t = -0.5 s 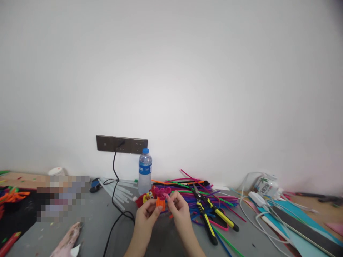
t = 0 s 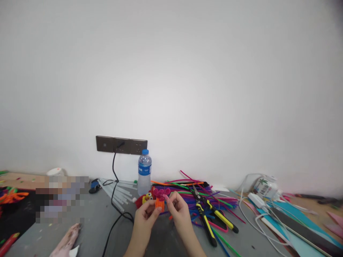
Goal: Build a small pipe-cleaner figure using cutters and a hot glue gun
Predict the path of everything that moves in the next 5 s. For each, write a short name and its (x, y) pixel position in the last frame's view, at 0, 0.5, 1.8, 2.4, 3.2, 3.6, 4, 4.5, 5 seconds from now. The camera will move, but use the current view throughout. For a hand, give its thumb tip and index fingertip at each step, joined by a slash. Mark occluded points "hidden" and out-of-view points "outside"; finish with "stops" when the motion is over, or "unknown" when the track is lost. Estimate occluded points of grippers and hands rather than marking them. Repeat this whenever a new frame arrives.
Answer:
orange and magenta pipe-cleaner figure: (160, 199) (160, 200) (154, 194) (155, 196) (168, 189) (170, 188) (172, 187) (178, 185) (159, 194)
short pink pipe-cleaner piece: hidden hidden hidden hidden hidden hidden (148, 218) (148, 195) (151, 196)
left hand: (162, 207)/(162, 204) (162, 207)/(161, 204) (154, 201)/(154, 197) (155, 201)/(155, 198) (147, 224)/(149, 218) (134, 219)/(138, 213) (149, 218)/(147, 217) (146, 195)/(142, 194) (149, 198)/(147, 197)
right hand: (167, 197)/(171, 206) (167, 198)/(171, 208) (171, 199)/(166, 199) (158, 205)/(155, 204) (168, 195)/(166, 193) (171, 193)/(169, 193) (173, 192)/(172, 197) (178, 190)/(178, 197) (160, 200)/(159, 203)

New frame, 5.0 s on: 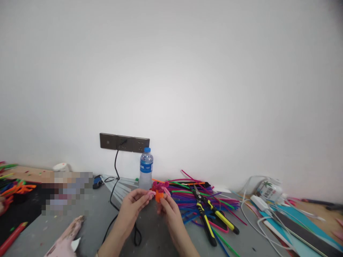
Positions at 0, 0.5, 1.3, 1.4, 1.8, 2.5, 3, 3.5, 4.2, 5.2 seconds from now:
left hand: (150, 195)/(147, 194) (150, 195)/(145, 198) (150, 194)/(148, 197) (151, 194)/(149, 198) (151, 195)/(148, 201) (151, 195)/(146, 203) (150, 193)/(149, 197) (154, 196)/(152, 203) (153, 196)/(157, 212) (153, 197)/(150, 219)
right hand: (161, 198)/(160, 201) (159, 199)/(157, 192) (157, 200)/(155, 198) (158, 199)/(155, 196) (157, 200)/(156, 197) (157, 200)/(156, 199) (159, 200)/(157, 195) stops

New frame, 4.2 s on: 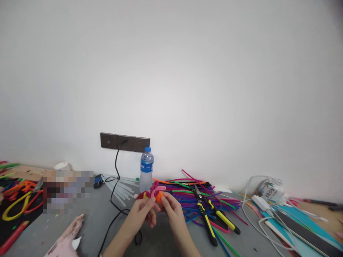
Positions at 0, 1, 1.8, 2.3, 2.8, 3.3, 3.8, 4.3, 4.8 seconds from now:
left hand: (154, 196)/(158, 212) (154, 197)/(151, 219) (155, 198)/(156, 211) (157, 201)/(160, 217) (154, 197)/(155, 218) (154, 197)/(155, 220) (158, 202)/(158, 217) (161, 203)/(158, 210) (161, 207)/(160, 195)
right hand: (161, 197)/(157, 196) (162, 197)/(158, 195) (163, 196)/(159, 197) (163, 197)/(159, 196) (161, 200)/(159, 200) (161, 201)/(161, 199) (162, 199)/(160, 197) (165, 198)/(168, 197) (165, 197)/(166, 198)

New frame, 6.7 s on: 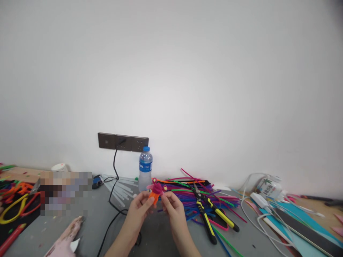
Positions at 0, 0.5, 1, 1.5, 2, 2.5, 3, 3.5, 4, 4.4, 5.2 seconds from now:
orange and magenta pipe-cleaner figure: (156, 192) (155, 191) (159, 190) (158, 192) (158, 191) (159, 192) (160, 192) (159, 193) (161, 192) (163, 191) (169, 196)
left hand: (155, 197)/(153, 197) (154, 196)/(154, 195) (155, 198)/(154, 196) (156, 201)/(152, 200) (154, 202)/(156, 205) (153, 201)/(155, 204) (156, 204)/(158, 198) (156, 201)/(158, 206) (148, 193)/(150, 199) (140, 188)/(139, 197) (119, 179)/(119, 194)
right hand: (163, 195)/(162, 201) (158, 200)/(156, 197) (159, 198)/(160, 199) (160, 198)/(160, 202) (158, 201)/(154, 196) (159, 201)/(156, 193) (160, 199)/(158, 192) (158, 201)/(156, 190) (161, 198)/(157, 191) (164, 195)/(161, 192) (171, 199)/(176, 202)

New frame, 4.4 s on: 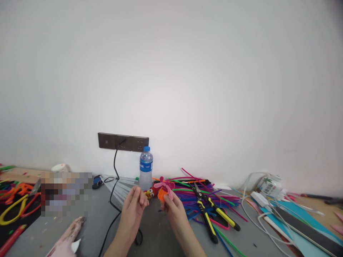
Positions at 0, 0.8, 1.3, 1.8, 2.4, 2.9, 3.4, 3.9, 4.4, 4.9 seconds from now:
orange and magenta pipe-cleaner figure: (163, 191) (169, 196) (217, 183) (170, 195) (156, 229) stops
left hand: (141, 188)/(140, 197) (119, 179)/(119, 194) (129, 181)/(126, 196) outside (122, 205)/(117, 221) (131, 183)/(130, 190) (135, 188)/(136, 182) (137, 188)/(138, 184) (138, 190)/(140, 183) (138, 190)/(139, 183)
right hand: (165, 195)/(162, 192) (172, 199)/(177, 202) (218, 187)/(219, 192) (174, 196)/(179, 203) (164, 239)/(166, 226) (176, 194)/(181, 203) (179, 193)/(173, 185) (179, 194)/(171, 189) (177, 194)/(172, 191) (176, 192)/(173, 193)

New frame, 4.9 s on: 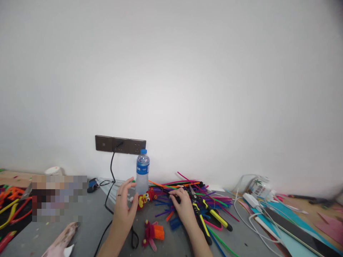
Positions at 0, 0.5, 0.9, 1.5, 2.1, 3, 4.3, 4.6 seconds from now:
black pipe cleaner: (180, 191) (200, 182) (201, 187) (150, 203) (151, 215) (152, 216) (149, 214) (149, 216)
left hand: (135, 193)/(136, 186) (138, 196)/(140, 187) (144, 200)/(146, 194) (150, 206)/(154, 202) (153, 214)/(149, 219) (153, 215)/(151, 222) (153, 215)/(158, 217) (152, 216)/(157, 218)
right hand: (172, 194)/(169, 195) (198, 187)/(197, 188) (218, 191)/(220, 193) (165, 195)/(163, 201) (170, 193)/(170, 189) (174, 192)/(174, 186) stops

